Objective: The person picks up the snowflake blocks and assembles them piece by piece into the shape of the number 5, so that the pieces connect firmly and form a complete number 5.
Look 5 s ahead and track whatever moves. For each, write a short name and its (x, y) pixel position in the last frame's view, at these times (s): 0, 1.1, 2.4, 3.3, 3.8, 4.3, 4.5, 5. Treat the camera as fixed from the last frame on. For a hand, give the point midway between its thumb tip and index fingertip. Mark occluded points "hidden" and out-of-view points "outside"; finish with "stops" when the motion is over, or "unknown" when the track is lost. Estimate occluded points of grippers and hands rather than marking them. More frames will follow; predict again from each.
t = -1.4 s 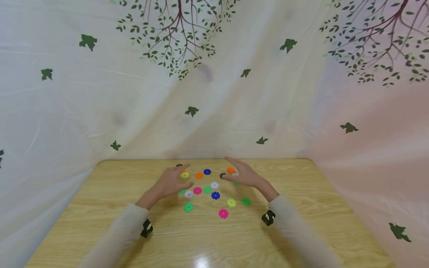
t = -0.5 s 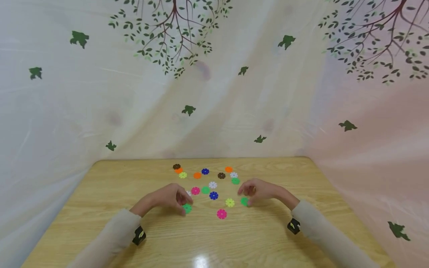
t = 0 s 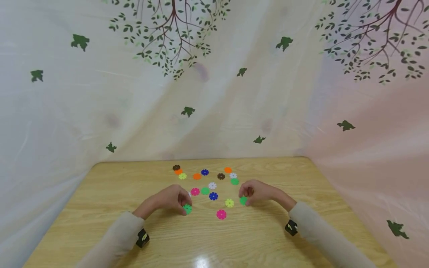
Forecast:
green snowflake block: (188, 209) (202, 181) (208, 170) (208, 171) (206, 173) (202, 169) (202, 169) (200, 167)
green snowflake block: (243, 200) (225, 178) (213, 168) (212, 171) (211, 172) (207, 169) stops
left hand: (189, 210) (204, 179) (209, 168) (208, 171) (207, 171) (203, 169) stops
right hand: (244, 201) (225, 177) (216, 168) (215, 171) (213, 172) (215, 171) (219, 180) (228, 203)

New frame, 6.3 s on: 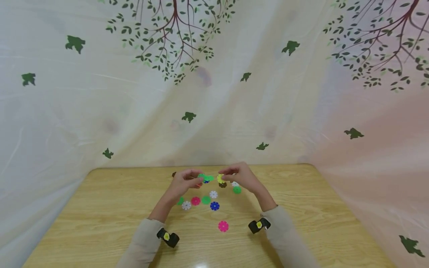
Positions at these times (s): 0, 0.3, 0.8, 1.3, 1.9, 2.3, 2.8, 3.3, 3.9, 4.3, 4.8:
green snowflake block: (202, 177) (201, 177) (200, 175) (199, 175) (198, 176) (196, 176) (191, 175) stops
yellow snowflake block: (221, 179) (218, 174) (214, 175) (212, 174) (210, 174) (209, 174) (206, 173) (201, 172) (200, 171) (201, 171) (203, 172)
pink snowflake block: (223, 226) (223, 226) (223, 226) (223, 226) (223, 226) (223, 226) (223, 226) (223, 226) (223, 225) (219, 214) (217, 175)
left hand: (204, 177) (203, 176) (202, 174) (204, 174) (204, 175) (206, 175) (203, 172) stops
right hand: (221, 176) (219, 172) (216, 172) (215, 172) (213, 172) (211, 172) (210, 175) (218, 216) (222, 225) (219, 213) (218, 175)

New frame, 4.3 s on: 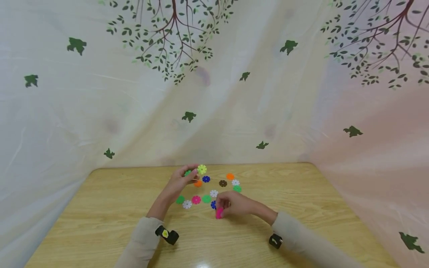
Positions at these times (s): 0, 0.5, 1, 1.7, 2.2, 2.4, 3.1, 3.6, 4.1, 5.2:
pink snowflake block: (219, 213) (218, 174) (215, 163) (211, 168) (209, 170) (210, 170) (209, 172) (204, 171) stops
blue snowflake block: (214, 205) (214, 205) (214, 205) (214, 205) (214, 205) (214, 205) (214, 205) (214, 205) (214, 205) (217, 190)
right hand: (219, 212) (218, 174) (215, 163) (211, 169) (210, 170) (211, 170) (209, 173) (213, 187) (217, 205) (217, 187)

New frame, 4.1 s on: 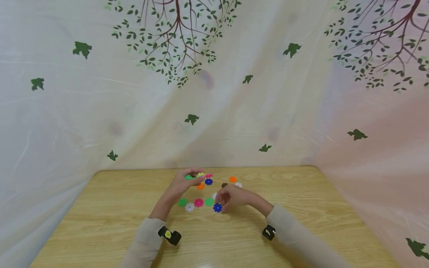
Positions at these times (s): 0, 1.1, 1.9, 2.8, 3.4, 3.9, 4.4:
blue snowflake block: (217, 208) (220, 193) (215, 172) stops
right hand: (220, 208) (219, 190) (217, 171) (215, 171) stops

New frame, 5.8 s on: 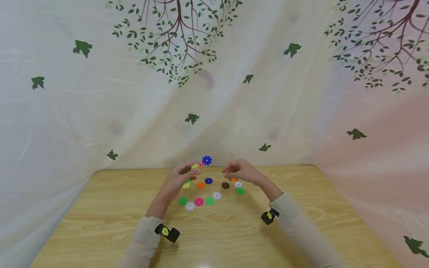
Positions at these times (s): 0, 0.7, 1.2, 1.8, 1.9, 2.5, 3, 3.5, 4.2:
pink snowflake block: (201, 165) (200, 164) (199, 163) (200, 161) (198, 161) (197, 159) (195, 158) stops
blue snowflake block: (206, 160) (206, 159) (205, 158) (204, 156) (202, 155) (200, 153) (199, 152) (201, 151) (199, 148)
green snowflake block: (240, 191) (240, 191) (238, 191) (211, 181) (206, 180) (196, 179) stops
left hand: (199, 167) (197, 166) (197, 165) (197, 164) (196, 164) (194, 163) (196, 161) stops
right hand: (225, 175) (240, 191) (238, 191) (211, 179) (207, 178) (198, 180) (198, 180) (197, 180) (199, 177)

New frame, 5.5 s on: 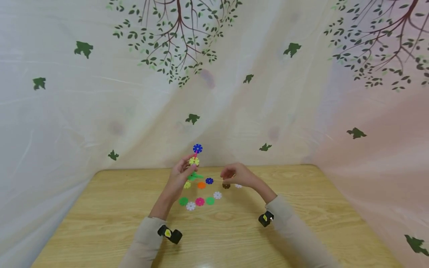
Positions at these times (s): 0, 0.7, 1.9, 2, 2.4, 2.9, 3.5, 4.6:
white snowflake block: (239, 185) (239, 185) (222, 180) (218, 178) (206, 175) stops
right hand: (223, 180) (242, 184) (223, 179) (219, 177) (208, 175) stops

